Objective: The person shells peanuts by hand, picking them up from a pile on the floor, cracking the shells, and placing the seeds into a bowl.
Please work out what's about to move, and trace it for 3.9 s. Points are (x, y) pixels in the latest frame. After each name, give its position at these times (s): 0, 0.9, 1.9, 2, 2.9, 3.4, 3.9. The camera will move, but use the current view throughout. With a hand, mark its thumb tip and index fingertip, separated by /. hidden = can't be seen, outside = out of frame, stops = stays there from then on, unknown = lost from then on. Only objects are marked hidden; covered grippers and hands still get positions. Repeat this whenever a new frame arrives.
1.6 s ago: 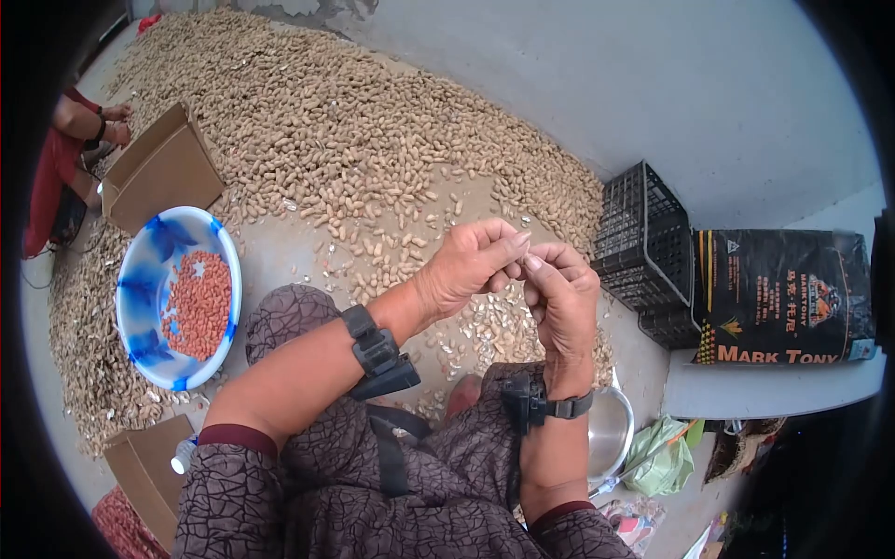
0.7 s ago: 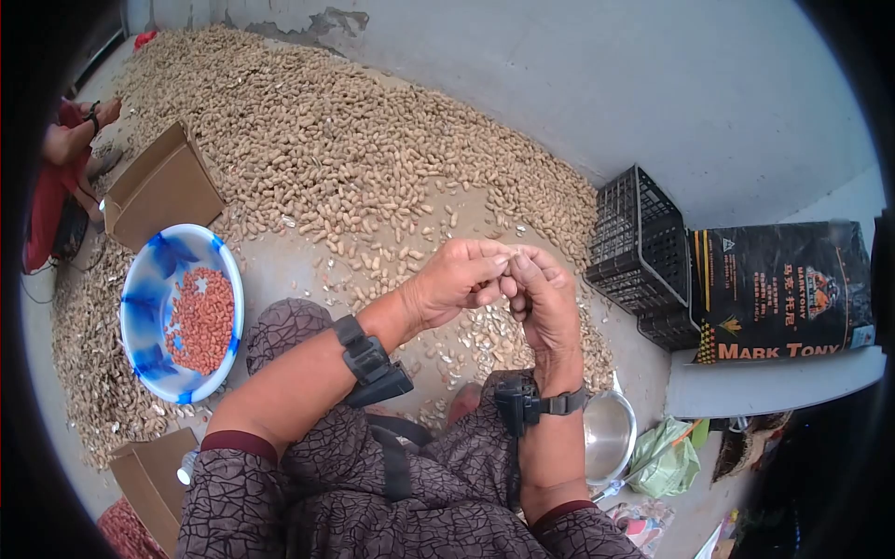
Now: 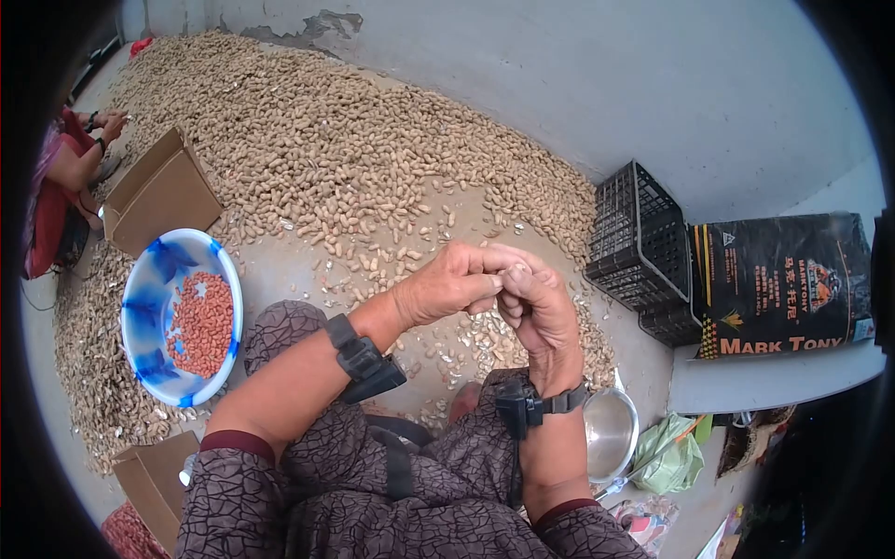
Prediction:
peanut pod: (519, 267) (524, 269) (509, 253) (509, 254) (514, 274) (497, 258) (500, 258)
left hand: (512, 284)/(534, 272) (511, 275)/(534, 266) (502, 245)/(515, 259) (504, 248)/(516, 260) (507, 286)/(496, 291) (490, 242)/(512, 246) (493, 243)/(500, 262)
right hand: (511, 269)/(491, 251) (511, 272)/(493, 252) (516, 260)/(502, 256) (517, 261)/(502, 260) (510, 293)/(502, 285) (513, 278)/(503, 265) (506, 267)/(506, 262)

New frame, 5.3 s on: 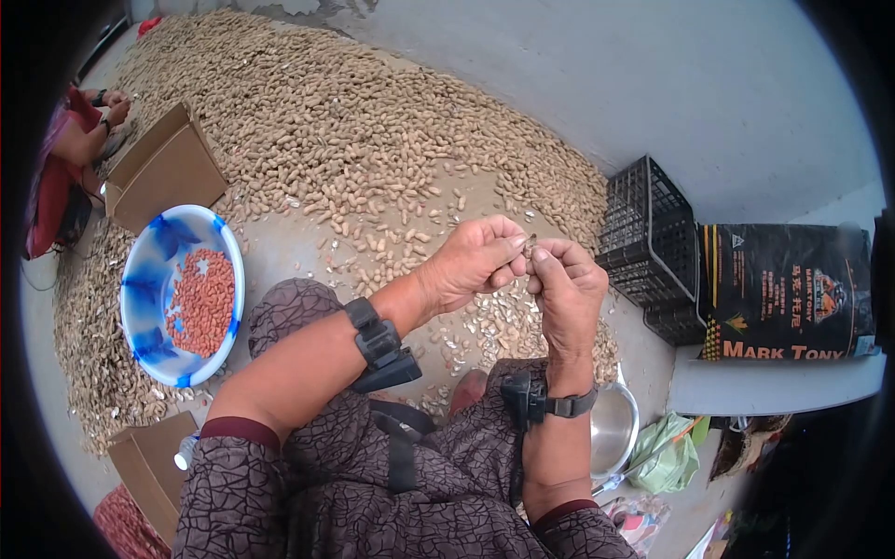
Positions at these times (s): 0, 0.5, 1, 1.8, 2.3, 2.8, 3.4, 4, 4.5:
peanut pod: (529, 247) (524, 255) (520, 251) (508, 242) (525, 241) (534, 246) (533, 248) (525, 253) (523, 244)
left hand: (522, 237)/(526, 243) (527, 243)/(522, 253) (520, 244)/(513, 257) (505, 228)/(512, 246) (518, 221)/(522, 238) (532, 238)/(526, 260) (528, 234)/(523, 263) (520, 254)/(524, 264) (519, 246)/(522, 253)
right hand: (540, 250)/(534, 246) (531, 258)/(524, 255) (527, 254)/(520, 262) (521, 263)/(517, 273) (536, 237)/(527, 245) (537, 244)/(531, 251) (541, 252)/(532, 245) (534, 252)/(527, 251) (533, 246)/(526, 251)

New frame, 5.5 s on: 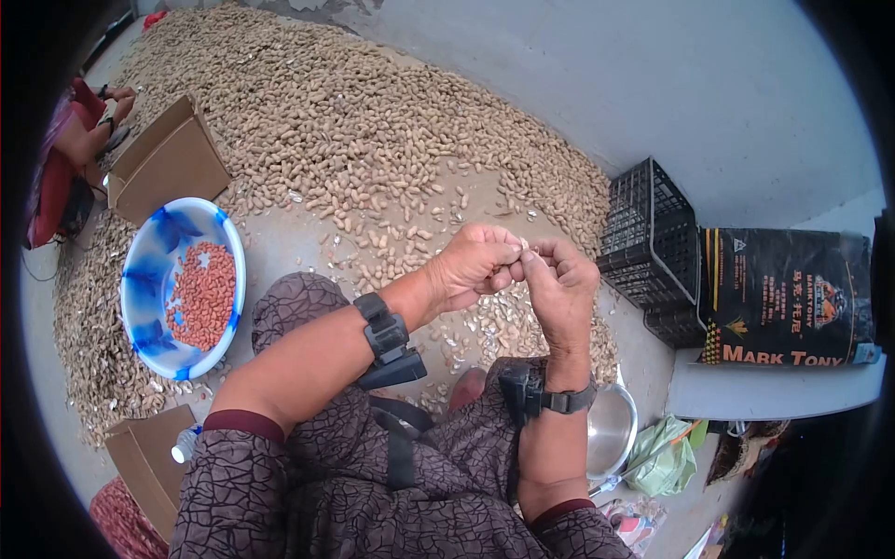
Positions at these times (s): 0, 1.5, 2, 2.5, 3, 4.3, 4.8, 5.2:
peanut pod: hidden hidden (532, 246) (539, 252) (545, 253) (516, 236) (522, 240) (525, 232)
left hand: (521, 248)/(525, 255) (543, 275)/(547, 278) (522, 232)/(529, 242) (535, 246)/(538, 250) (543, 254)/(558, 258) (510, 225)/(523, 232) (512, 215)/(519, 241) (523, 230)/(526, 251)
right hand: (531, 254)/(528, 250) (566, 228)/(523, 245) (543, 254)/(545, 241) (549, 256)/(547, 234) (537, 257)/(521, 233) (527, 242)/(521, 246) (532, 241)/(529, 242) (543, 234)/(532, 243)

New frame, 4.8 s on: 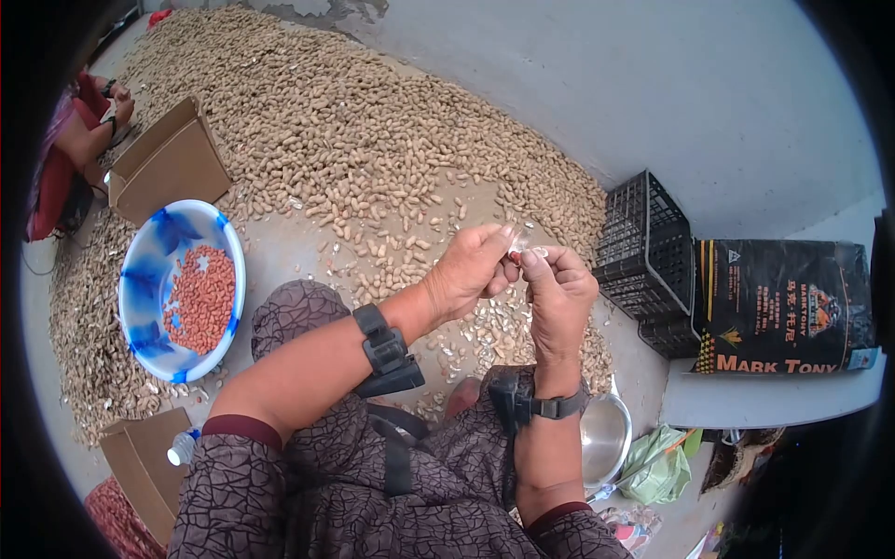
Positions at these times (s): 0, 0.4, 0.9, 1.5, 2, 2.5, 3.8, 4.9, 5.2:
handful of red peanut seeds: hidden hidden hidden (431, 251) (407, 253) (403, 252) (398, 254) (229, 197) hidden
left hand: (512, 228)/(519, 253) (523, 242)/(526, 262) (502, 270)/(502, 282) (463, 218)/(471, 244) (428, 222)/(443, 249) (420, 214)/(436, 241) (417, 213)/(434, 238) (240, 163)/(254, 179) (182, 230)/(179, 237)
right hand: (532, 253)/(529, 254) (543, 246)/(532, 255) (518, 262)/(514, 262) (600, 275)/(606, 273) (460, 348)/(468, 350) (460, 348)/(458, 351) (421, 344)/(422, 351) (410, 330)/(413, 334) (402, 324)/(401, 332)

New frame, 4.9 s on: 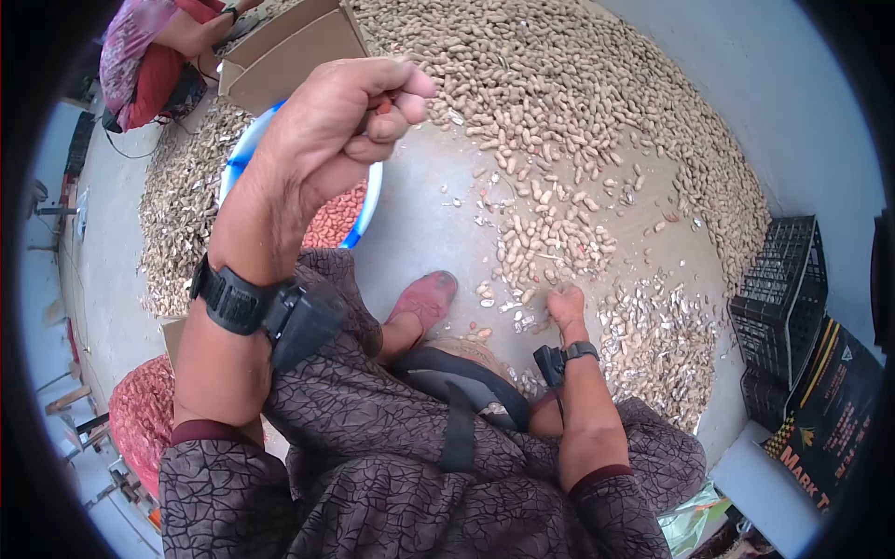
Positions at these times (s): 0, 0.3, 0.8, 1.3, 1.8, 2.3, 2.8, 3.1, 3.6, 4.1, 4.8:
peanut pod: hidden hidden (603, 231) (693, 286) (731, 310) (728, 311) (734, 317) (737, 304) (713, 252) (722, 266) (721, 282)
left hand: (407, 62)/(427, 88) (308, 130)/(303, 137) (575, 213)/(586, 197) (697, 298)/(705, 292) (723, 325)/(734, 318) (722, 331)/(740, 313) (725, 358)/(731, 348) (740, 323)/(731, 337) (721, 240)/(728, 255) (721, 258)/(723, 251) (734, 271)/(707, 301)
right hand: (547, 291)/(548, 295) (545, 287)/(541, 294) (605, 239)/(599, 237) (699, 296)/(700, 289) (724, 323)/(716, 273) (716, 325)/(717, 266) (719, 323)/(717, 295) (737, 307)/(718, 293) (705, 279)/(710, 258) (730, 279)/(716, 280) (715, 288)/(719, 279)

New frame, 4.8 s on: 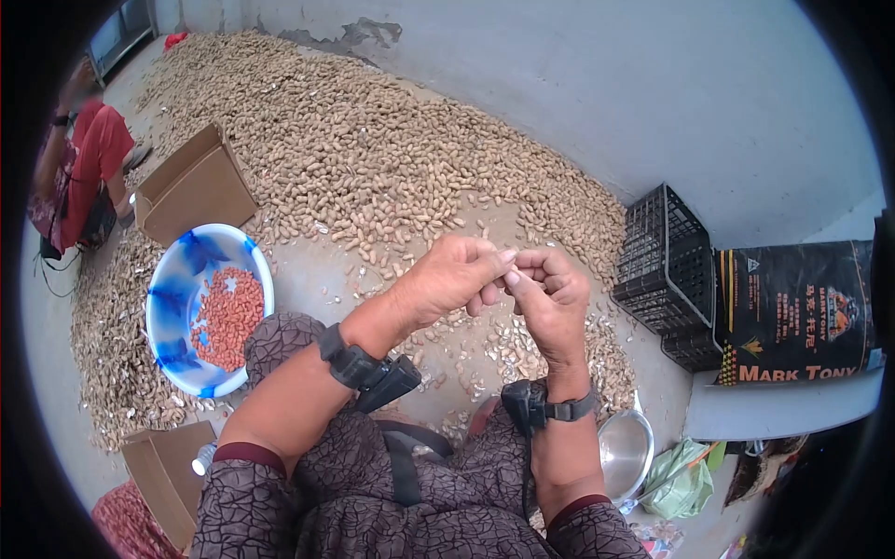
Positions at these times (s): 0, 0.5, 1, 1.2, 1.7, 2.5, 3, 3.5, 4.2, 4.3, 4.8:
left hand: (513, 251)/(509, 283) (521, 261)/(513, 290) (518, 270)/(529, 286) (500, 254)/(521, 255) (505, 251)/(524, 245) (500, 260)/(519, 266) (500, 257)/(517, 280) (504, 261)/(517, 273) (527, 299)/(535, 287) (522, 303)/(533, 290) (532, 304)/(525, 300)
right hand: (511, 270)/(512, 263) (533, 262)/(528, 271) (555, 247)/(547, 262) (575, 247)/(574, 247) (518, 260)/(508, 249) (509, 274)/(499, 263) (519, 274)/(526, 285) (543, 260)/(548, 277) (535, 244)/(514, 287) stops

